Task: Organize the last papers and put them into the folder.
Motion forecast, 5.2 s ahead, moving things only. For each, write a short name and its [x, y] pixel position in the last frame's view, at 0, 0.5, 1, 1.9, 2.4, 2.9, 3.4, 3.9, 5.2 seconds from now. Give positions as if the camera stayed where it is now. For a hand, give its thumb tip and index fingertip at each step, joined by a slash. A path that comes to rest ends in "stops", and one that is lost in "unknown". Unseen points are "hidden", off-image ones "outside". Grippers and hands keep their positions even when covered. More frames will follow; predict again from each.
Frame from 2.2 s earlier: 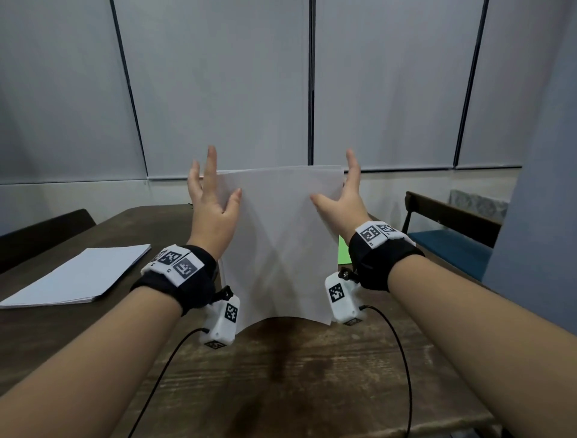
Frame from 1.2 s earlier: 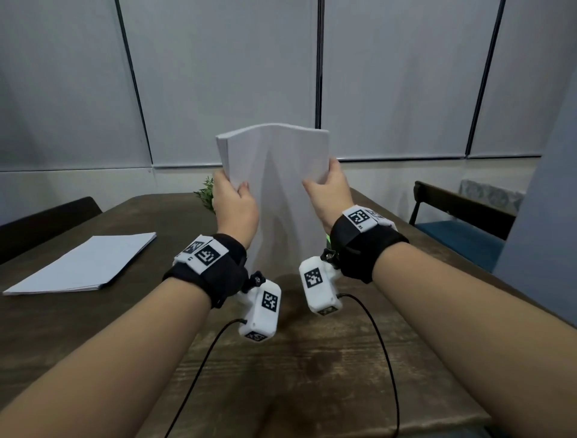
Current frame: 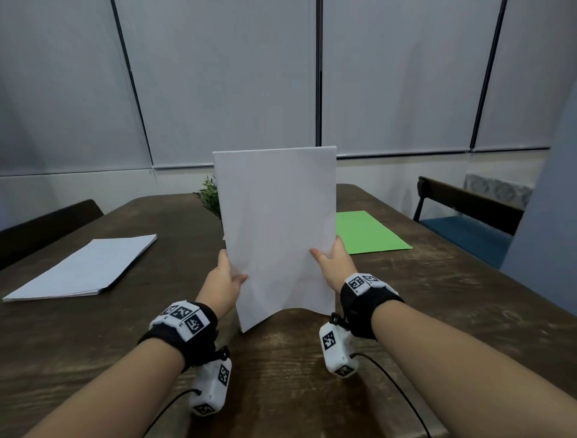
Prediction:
thick stack of white paper: [278, 231] [281, 232] [280, 233] [301, 287] [314, 309] [344, 285] stops
thin stack of white paper: [87, 266] [87, 266] [87, 266] [87, 266] [87, 266] [87, 266] [93, 262] [95, 268] [153, 335]
left hand: [244, 274]/[231, 253] [243, 197]/[195, 163] [242, 177]/[226, 149] [272, 304]/[260, 300] [264, 295]/[247, 307] [80, 277]/[48, 288] [70, 287]/[40, 295] [65, 294]/[38, 302] [99, 341]/[93, 338]
right hand: [313, 248]/[321, 239] [310, 191]/[355, 153] [309, 179]/[322, 149] [335, 284]/[337, 285] [331, 278]/[354, 268] [158, 250]/[193, 255] [89, 282]/[130, 277] [113, 289]/[143, 280] [183, 343]/[199, 337]

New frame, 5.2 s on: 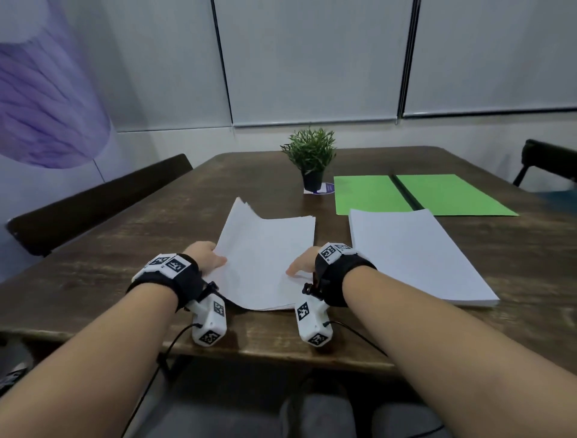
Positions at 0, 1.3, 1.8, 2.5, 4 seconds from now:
thick stack of white paper: [415, 253] [415, 253] [415, 253] [342, 233] [350, 197]
thin stack of white paper: [266, 259] [403, 248] [385, 262] [366, 231] [378, 186]
left hand: [226, 258]/[219, 256] [381, 253]/[353, 257] [353, 261]/[329, 259] [337, 205]/[315, 228] [350, 141]/[313, 134]
right hand: [288, 270]/[298, 269] [438, 251]/[456, 253] [421, 267]/[423, 263] [410, 236]/[414, 215] [421, 135]/[441, 125]

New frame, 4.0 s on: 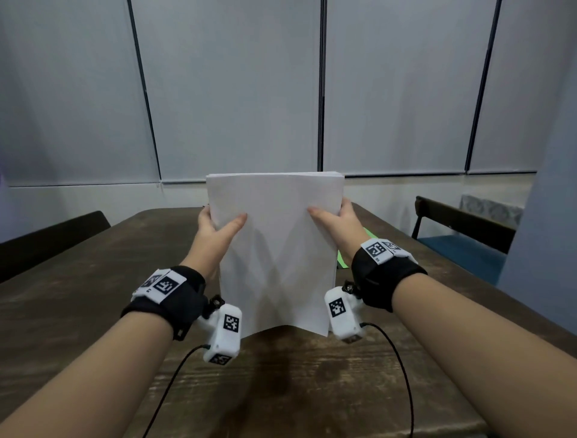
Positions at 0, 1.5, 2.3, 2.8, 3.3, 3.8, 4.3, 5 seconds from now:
thick stack of white paper: [277, 251] [268, 241] [265, 233] [264, 227] [265, 231] [266, 234] [266, 234] [277, 195]
thin stack of white paper: [277, 251] [268, 242] [267, 245] [267, 242] [267, 245] [267, 244] [267, 241] [283, 196]
left hand: [245, 213]/[216, 203] [228, 210]/[208, 201] [227, 217]/[218, 207] [233, 224]/[208, 197] [243, 235]/[216, 223] [243, 244]/[220, 227] [235, 236]/[221, 228] [235, 260]/[221, 244]
right hand: [305, 207]/[326, 197] [300, 210]/[317, 193] [298, 203]/[321, 172] [301, 191]/[312, 153] [297, 198]/[317, 180] [294, 244]/[304, 221] [293, 232]/[304, 214] [312, 195]/[320, 184]

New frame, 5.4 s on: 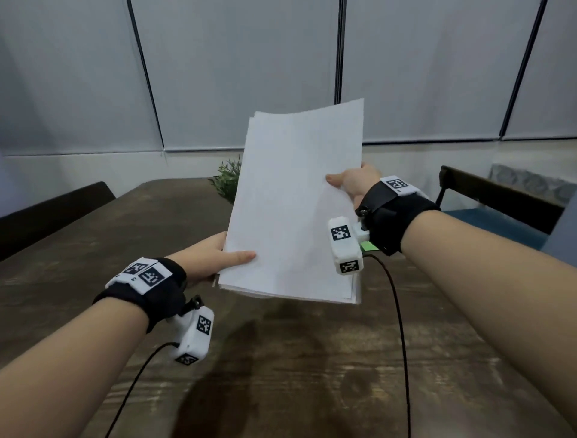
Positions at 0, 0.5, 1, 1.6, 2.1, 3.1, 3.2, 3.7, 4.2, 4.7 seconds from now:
thick stack of white paper: [296, 203] [291, 260] [287, 226] [297, 271] [299, 281] [296, 180] [296, 178] [296, 167] [299, 171] [301, 167]
thin stack of white paper: [296, 203] [291, 260] [287, 226] [297, 271] [299, 281] [296, 180] [296, 178] [296, 167] [299, 171] [301, 167]
left hand: [256, 256]/[259, 242] [268, 270]/[263, 286] [260, 217]/[255, 254] [276, 246]/[259, 264] [281, 253]/[251, 269] [279, 166]/[257, 168] [279, 172]/[258, 167] [277, 150]/[257, 147] [275, 152]/[253, 145] [274, 166]/[260, 156]
right hand: [320, 177]/[336, 172] [318, 257]/[330, 275] [320, 224]/[318, 239] [335, 252]/[351, 264] [327, 267]/[351, 269] [319, 177]/[332, 170] [323, 168]/[337, 161] [349, 132]/[345, 149] [352, 132]/[343, 142] [314, 135]/[334, 139]

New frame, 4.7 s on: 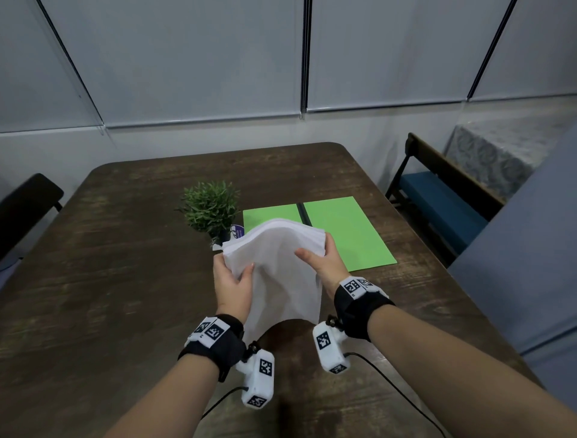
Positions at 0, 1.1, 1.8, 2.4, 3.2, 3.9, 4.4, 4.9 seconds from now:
thick stack of white paper: [278, 273] [275, 269] [273, 249] [287, 269] [275, 281] [250, 320] [250, 304] [251, 299]
thin stack of white paper: [278, 273] [275, 269] [273, 249] [287, 269] [275, 281] [250, 320] [250, 304] [251, 299]
left hand: [251, 264]/[236, 256] [246, 279]/[240, 263] [250, 269]/[242, 254] [268, 277]/[254, 262] [253, 279]/[248, 270] [226, 321]/[219, 337] [244, 337]/[227, 355] [219, 296]/[198, 277]
right hand: [289, 251]/[307, 234] [292, 260]/[306, 244] [295, 250]/[305, 234] [307, 274]/[316, 258] [291, 259]/[299, 249] [292, 315]/[298, 315] [293, 294]/[309, 301] [289, 295]/[308, 304]

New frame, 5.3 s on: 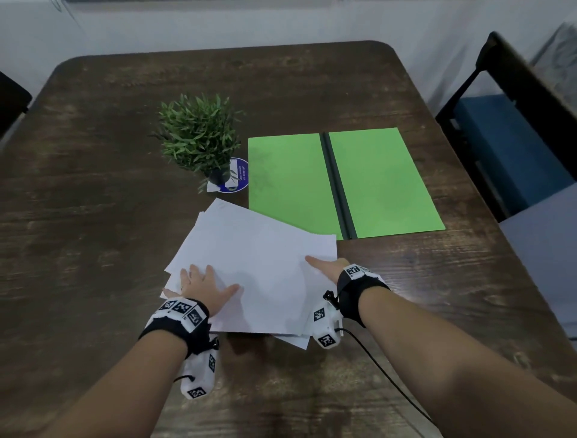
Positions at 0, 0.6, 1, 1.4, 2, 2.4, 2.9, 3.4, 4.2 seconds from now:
thick stack of white paper: [255, 273] [255, 281] [252, 280] [254, 265] [261, 249] [263, 247] [269, 219] [278, 227] [278, 211]
thin stack of white paper: [255, 273] [255, 281] [252, 280] [254, 265] [261, 249] [263, 247] [269, 219] [278, 227] [278, 211]
left hand: [237, 284]/[208, 268] [210, 248]/[173, 248] [210, 248]/[176, 254] [205, 258]/[194, 257] [213, 266]/[207, 254] [205, 258]/[186, 231] [212, 215]/[200, 202] [221, 237]/[205, 211] [218, 215]/[210, 202]
right hand: [304, 257]/[327, 267] [305, 268]/[324, 267] [300, 265]/[309, 255] [316, 251]/[320, 235] [329, 260]/[338, 239] [329, 252]/[346, 226] [329, 224]/[345, 206] [336, 237]/[349, 219] [335, 210]/[347, 201]

